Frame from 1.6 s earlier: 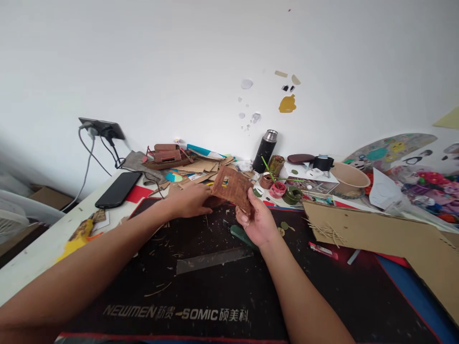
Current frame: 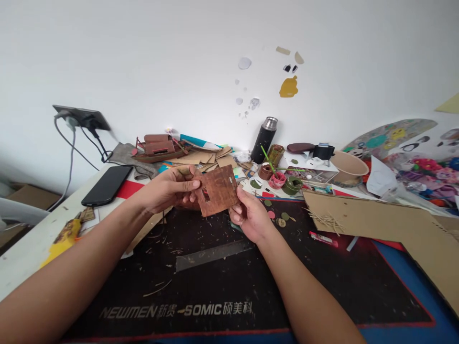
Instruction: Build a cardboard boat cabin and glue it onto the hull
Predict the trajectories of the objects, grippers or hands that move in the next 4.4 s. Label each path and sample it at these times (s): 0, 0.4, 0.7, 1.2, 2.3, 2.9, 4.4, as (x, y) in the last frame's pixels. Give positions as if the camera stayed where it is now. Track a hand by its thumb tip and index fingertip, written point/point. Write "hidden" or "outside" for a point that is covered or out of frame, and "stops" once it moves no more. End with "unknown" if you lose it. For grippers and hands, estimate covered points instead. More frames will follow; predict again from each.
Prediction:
brown curved cardboard cabin piece: (217, 190) (219, 193) (218, 194) (212, 201) (212, 188) (214, 184) (214, 192)
left hand: (204, 184)/(197, 184) (205, 187)/(199, 186) (206, 187)/(201, 184) (207, 202)/(218, 171) (210, 179)/(206, 171) (205, 180)/(207, 172) (208, 200)/(221, 171)
right hand: (236, 185)/(238, 200) (236, 187)/(237, 200) (234, 189)/(236, 203) (230, 190)/(231, 207) (212, 204)/(216, 191) (216, 199)/(216, 193) (220, 194)/(220, 204)

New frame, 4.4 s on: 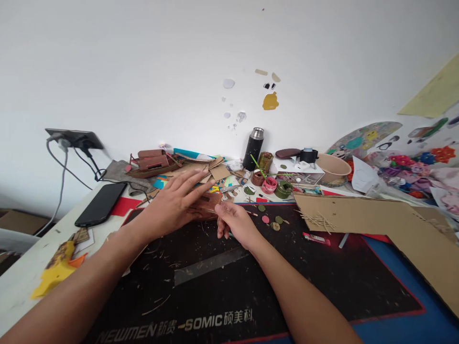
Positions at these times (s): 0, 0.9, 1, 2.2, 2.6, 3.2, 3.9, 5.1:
brown curved cardboard cabin piece: (208, 202) (208, 202) (207, 204) (207, 207) (199, 205) (196, 204) (204, 208) (205, 205)
left hand: (203, 210)/(213, 182) (202, 210)/(212, 192) (203, 210)/(212, 194) (201, 213)/(214, 193) (186, 208)/(192, 180) (195, 210)/(197, 197) (201, 214)/(200, 204) (203, 213)/(200, 202)
right hand: (214, 204)/(215, 213) (208, 209)/(209, 212) (206, 214)/(209, 214) (204, 216)/(208, 214) (206, 217)/(207, 207) (213, 209)/(213, 199) (220, 202)/(218, 198) (224, 210)/(226, 202)

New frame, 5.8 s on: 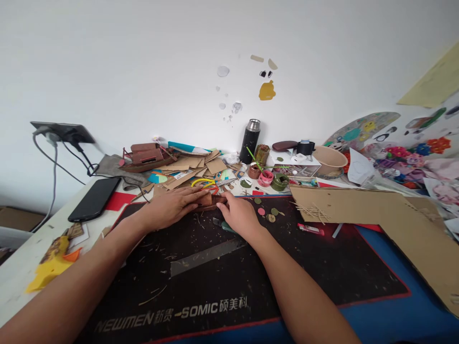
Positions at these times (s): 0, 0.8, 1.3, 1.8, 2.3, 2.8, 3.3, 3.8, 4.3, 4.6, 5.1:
brown curved cardboard cabin piece: (204, 200) (199, 199) (199, 200) (199, 200) (197, 199) (193, 200) (194, 200) (192, 200) (187, 199) stops
brown cardboard boat hull: (203, 207) (203, 207) (203, 207) (203, 207) (196, 209) (192, 209) (193, 209) (192, 209) stops
left hand: (198, 204)/(208, 190) (196, 190)/(197, 192) (196, 193)/(199, 192) (196, 192)/(198, 190) (192, 188)/(193, 182) (171, 205)/(178, 191) (177, 203)/(178, 196) (175, 211)/(182, 198) (169, 206)/(180, 197) (166, 199)/(176, 182) (164, 186)/(162, 185)
right hand: (219, 203)/(222, 196) (217, 206)/(221, 197) (216, 207)/(221, 197) (216, 208)/(221, 197) (217, 206)/(221, 197) (217, 206)/(220, 197) (217, 206)/(221, 197) (216, 207)/(220, 198) (213, 207)/(214, 204) (212, 208)/(212, 209) (211, 209)/(212, 210)

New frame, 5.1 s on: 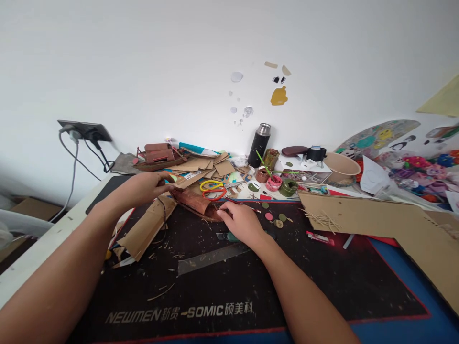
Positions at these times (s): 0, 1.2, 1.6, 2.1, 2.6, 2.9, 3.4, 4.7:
brown curved cardboard cabin piece: (196, 203) (187, 219) (198, 217) (196, 220) (195, 219) (196, 220) (197, 218) (185, 214)
brown cardboard boat hull: (198, 209) (189, 229) (197, 230) (196, 230) (195, 231) (196, 231) (197, 229) (184, 227)
left hand: (175, 185)/(173, 185) (193, 194)/(193, 187) (197, 188)/(196, 181) (202, 212)/(206, 192) (199, 212)/(206, 194) (199, 212)/(205, 194) (201, 210)/(203, 192) (203, 191)/(197, 197)
right hand: (219, 211)/(220, 212) (209, 220)/(208, 221) (210, 219)/(208, 220) (213, 214)/(211, 216) (212, 215)/(210, 217) (212, 215)/(210, 217) (209, 220)/(209, 220) (195, 248)/(195, 227)

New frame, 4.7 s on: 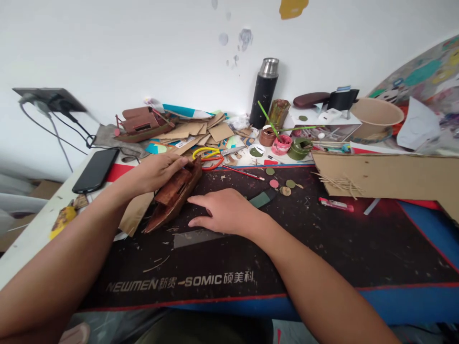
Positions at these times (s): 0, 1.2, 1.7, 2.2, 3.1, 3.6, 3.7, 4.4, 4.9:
brown curved cardboard cabin piece: (174, 187) (195, 177) (200, 172) (205, 167) stops
brown cardboard boat hull: (174, 201) (197, 185) (203, 180) (210, 175) stops
left hand: (191, 159)/(189, 167) (169, 173)/(184, 171) (176, 175)/(179, 177) (182, 175)/(185, 177) (185, 180)/(194, 151) (184, 179)/(196, 158) (185, 178)/(196, 157) (189, 183)/(198, 160) (196, 182)/(200, 159)
right hand: (188, 222)/(188, 200) (215, 182)/(217, 183) (221, 174)/(221, 176) (236, 160)/(236, 160) (238, 153)/(238, 166) (233, 157)/(231, 164) (233, 157)/(230, 163) (228, 160)/(226, 165) (224, 165)/(222, 167)

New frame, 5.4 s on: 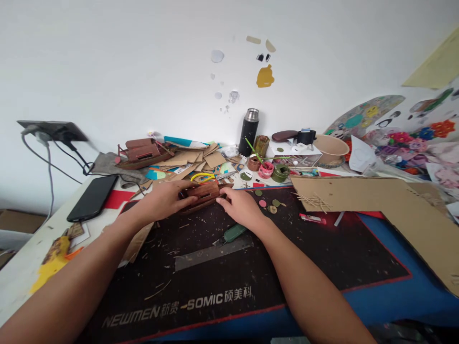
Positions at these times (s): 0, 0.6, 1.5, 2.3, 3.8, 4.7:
brown curved cardboard cabin piece: (203, 192) (198, 186) (170, 155) (212, 233) (131, 179) (175, 222)
brown cardboard boat hull: (202, 203) (201, 201) (207, 194) (207, 194) hidden hidden
yellow hot glue gun: (53, 260) (53, 260) (53, 260) (48, 268) hidden (206, 196)
left hand: (197, 197)/(200, 185) (192, 190)/(193, 178) (166, 163)/(166, 151) (185, 265)/(202, 203) (123, 211)/(141, 157) (149, 188)/(155, 193)
right hand: (218, 199)/(217, 196) (218, 199)/(216, 195) (224, 233)/(224, 227) (66, 280)/(81, 253) unknown

